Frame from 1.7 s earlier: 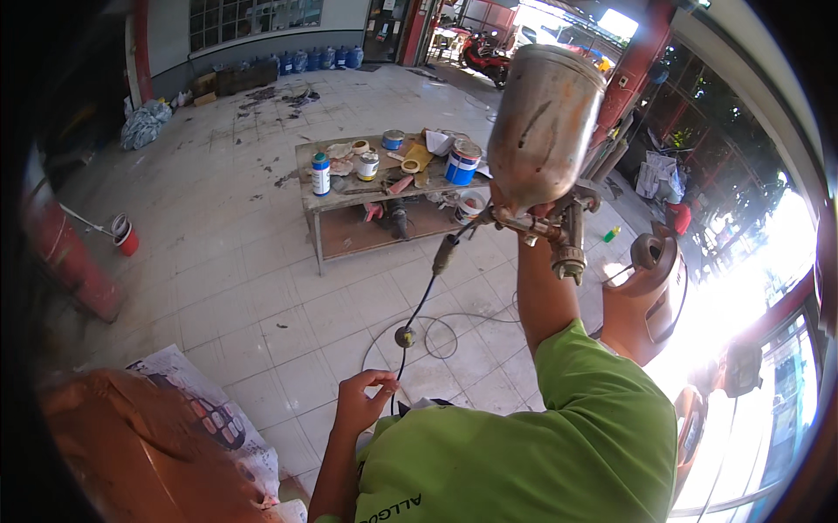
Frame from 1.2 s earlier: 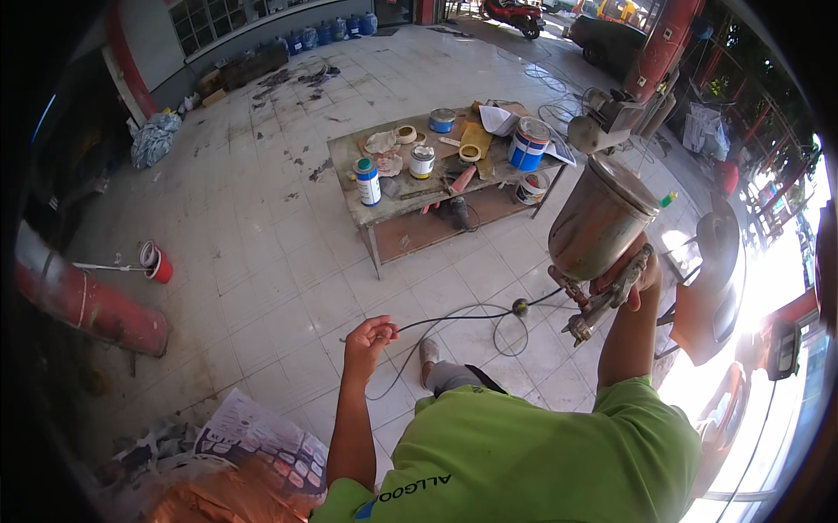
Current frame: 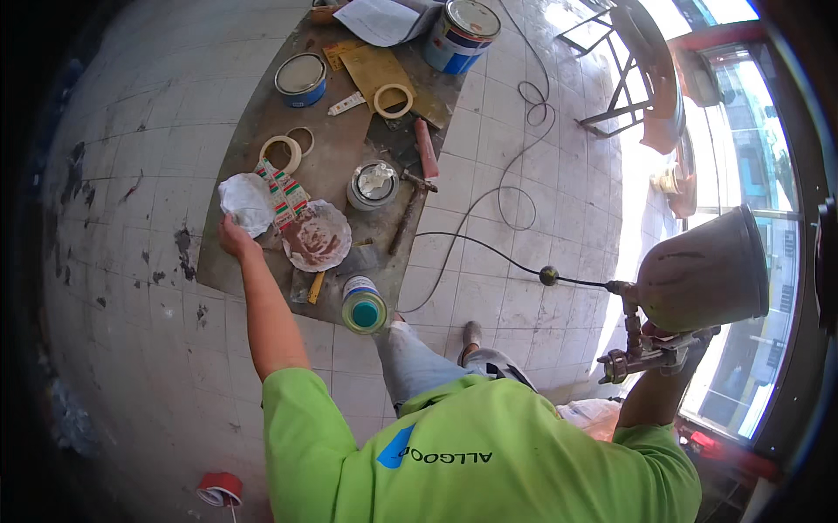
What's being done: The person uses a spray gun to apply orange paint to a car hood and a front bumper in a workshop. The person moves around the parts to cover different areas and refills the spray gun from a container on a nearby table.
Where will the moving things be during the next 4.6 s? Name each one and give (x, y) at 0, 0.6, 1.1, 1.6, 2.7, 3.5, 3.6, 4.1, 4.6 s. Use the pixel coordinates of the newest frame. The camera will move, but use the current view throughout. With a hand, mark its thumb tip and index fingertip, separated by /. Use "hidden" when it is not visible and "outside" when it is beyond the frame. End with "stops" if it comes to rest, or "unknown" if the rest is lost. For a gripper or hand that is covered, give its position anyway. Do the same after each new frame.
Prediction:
metal paint spray gun with cup: (681, 301) (717, 361) (677, 366) (674, 312) (644, 252) (636, 383) (638, 388) (662, 407) (646, 488)
blue air hose with ball filter: (549, 276) hidden hidden hidden hidden (654, 336) (658, 342) (673, 359) (668, 374)
white rag: (246, 203) (618, 344) (613, 379) (606, 297) (382, 158) stops
left hand: (219, 216)/(223, 213) (659, 353)/(650, 360) (662, 385)/(658, 385) (655, 317)/(652, 315) (524, 313)/(504, 312) (642, 345)/(634, 343) (646, 351)/(640, 350) (663, 368)/(656, 362) (654, 362)/(643, 366)
right hand: (693, 361)/(689, 320) (692, 416)/(701, 386) (663, 401)/(669, 387) (658, 348)/(664, 335) (652, 279)/(646, 266) (646, 368)/(639, 376) (649, 373)/(643, 376) (666, 395)/(662, 393) (647, 476)/(641, 473)

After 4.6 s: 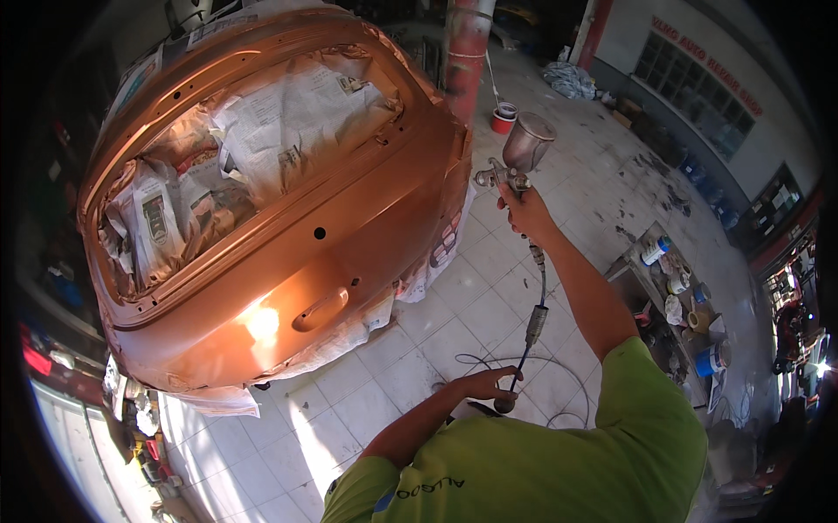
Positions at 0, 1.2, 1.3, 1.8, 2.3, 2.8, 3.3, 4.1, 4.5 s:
metal paint spray gun with cup: (516, 162) (267, 271) (218, 303) (129, 349) (138, 329) (321, 223) (498, 135) (463, 127) (291, 229)
blue air hose with ball filter: (505, 399) (358, 489) (337, 504) outside outside (340, 489) (418, 406) (402, 395) (308, 481)
left hand: (515, 399)/(522, 379) (372, 489)/(380, 479) (354, 503)/(360, 493) outside/(323, 518) outside/(315, 521) (343, 471)/(359, 471) (392, 424)/(403, 415) (360, 418)/(372, 411) (303, 478)/(315, 476)
right hand: (500, 186)/(502, 195) (267, 310)/(280, 318) (226, 340)/(239, 346) (138, 376)/(139, 365) (148, 362)/(148, 340) (307, 270)/(324, 258) (475, 163)/(488, 145) (442, 147)/(458, 135) (281, 279)/(298, 253)

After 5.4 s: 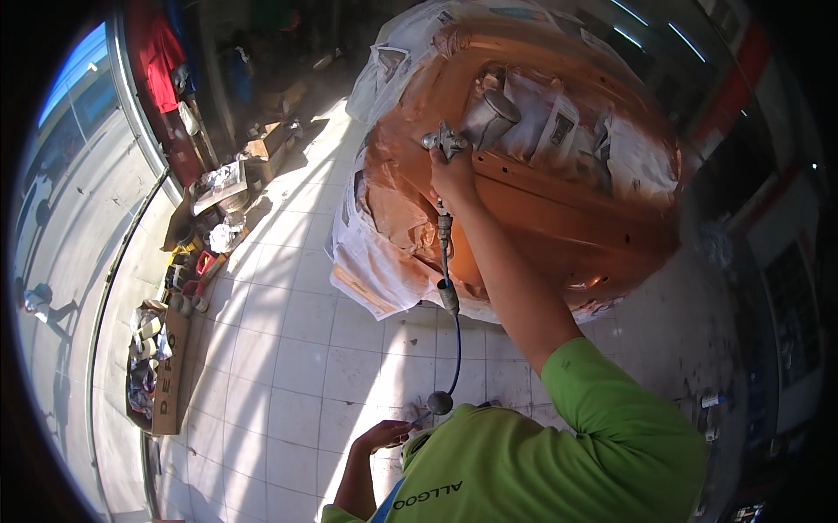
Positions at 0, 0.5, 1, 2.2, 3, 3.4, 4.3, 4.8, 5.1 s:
metal paint spray gun with cup: (467, 135) (599, 188) (681, 231) (685, 220) (522, 152) (524, 140) (709, 220) (707, 205) (712, 194)
blue air hose with ball filter: (440, 403) (485, 397) (588, 362) (618, 372) (482, 403) (487, 402) (657, 352) (683, 332) (692, 319)
left hand: (409, 427)/(418, 428) (430, 405)/(436, 411) (522, 373)/(526, 371) (560, 368)/(564, 367) (406, 419)/(411, 409) (409, 428)/(412, 420) (599, 381)/(598, 373) (633, 346)/(631, 344) (648, 336)/(647, 334)
right hand: (434, 154)/(452, 147) (574, 205)/(581, 199) (667, 247)/(676, 238) (670, 235)/(678, 227) (492, 181)/(510, 168) (489, 165)/(505, 155) (698, 232)/(703, 228) (703, 216)/(702, 213) (706, 203)/(706, 198)

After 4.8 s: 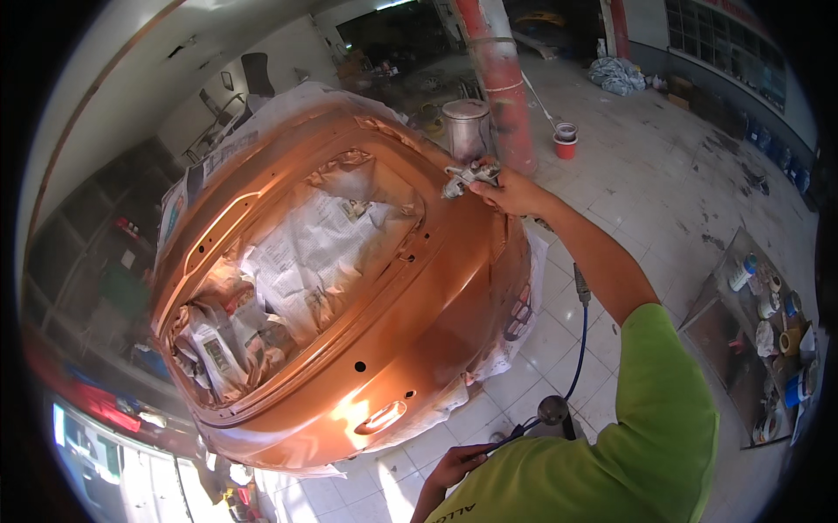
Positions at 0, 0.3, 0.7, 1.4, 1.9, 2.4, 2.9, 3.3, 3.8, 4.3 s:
metal paint spray gun with cup: (469, 152) (474, 116) (452, 119) (427, 80) (379, 114) (241, 371) (172, 485) outside (167, 471) (168, 433)
blue air hose with ball filter: (553, 409) (574, 362) (598, 329) (575, 317) (569, 367) outside outside outside outside (226, 519)
left hand: (485, 457)/(494, 446) (510, 428)/(517, 415) (542, 409)/(546, 398) (541, 409)/(541, 398) (536, 446)/(536, 436) outside outside outside outside outside
right hand: (474, 181)/(478, 170) (472, 145)/(476, 131) (459, 141)/(460, 136) (420, 107)/(424, 96) (377, 150)/(375, 133) (255, 413)/(247, 387) (197, 511)/(185, 494) outside (179, 493)/(172, 479) (173, 450)/(172, 439)

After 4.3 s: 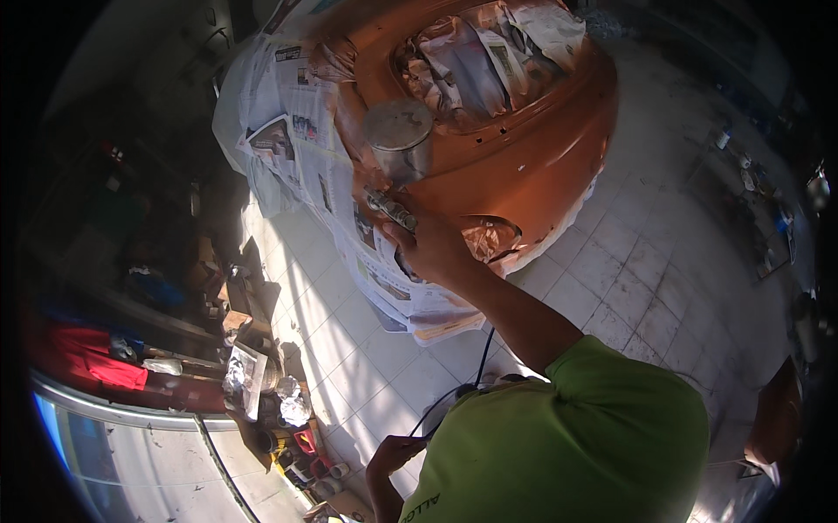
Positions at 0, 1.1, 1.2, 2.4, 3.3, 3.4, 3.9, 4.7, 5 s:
metal paint spray gun with cup: (397, 170) (408, 95) (414, 90) (396, 19) outside outside outside outside outside
blue air hose with ball filter: (466, 391) (364, 363) (363, 362) (598, 299) (599, 114) (607, 102) (632, 82) (671, 142) (662, 166)
left hand: (423, 445)/(425, 441) (339, 378)/(348, 375) (340, 377)/(348, 375) (503, 370)/(526, 359) (569, 210)/(569, 208) (593, 204)/(587, 200) (665, 184)/(638, 173) (652, 316)/(645, 306) (649, 364)/(642, 344)
right hand: (386, 227)/(388, 196) (387, 135)/(406, 117) (391, 128)/(411, 110) (388, 50)/(398, 39) outside outside outside outside outside

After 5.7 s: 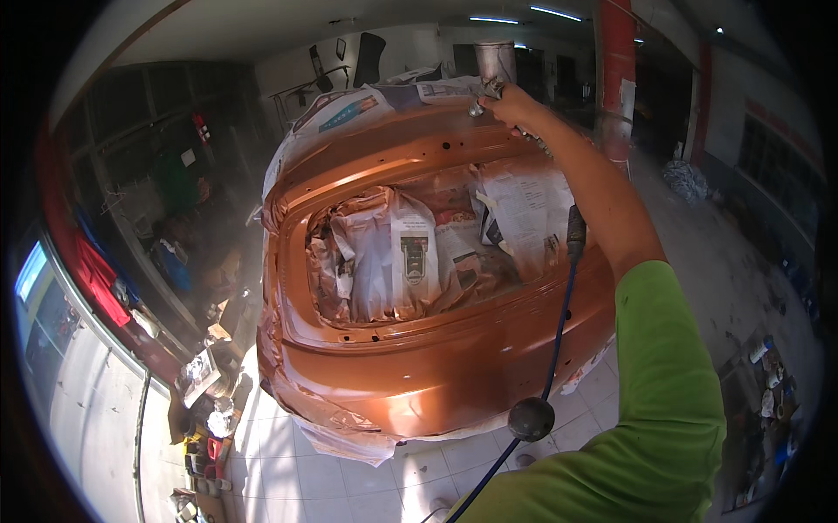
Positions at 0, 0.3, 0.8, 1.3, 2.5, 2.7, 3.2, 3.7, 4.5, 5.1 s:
metal paint spray gun with cup: (494, 81) (577, 86) (619, 98) (522, 63) (396, 71) (466, 65) (573, 76) (588, 81) (374, 79) (337, 83)
blue air hose with ball filter: (530, 418) (629, 336) (644, 297) (623, 342) (513, 395) (569, 353) (636, 284) (638, 273) (484, 380) (440, 383)
left hand: outside outside/(504, 506) (555, 518)/(548, 479) outside outside outside/(451, 521) (541, 500)/(543, 451) (565, 514)/(562, 462) outside outside
right hand: (479, 101)/(484, 101) (566, 101)/(566, 99) (604, 107)/(612, 104) (507, 77)/(523, 93) (375, 89)/(397, 104) (447, 78)/(466, 94) (559, 86)/(565, 96) (572, 93)/(582, 92) (360, 98)/(378, 109) (324, 101)/(345, 113)

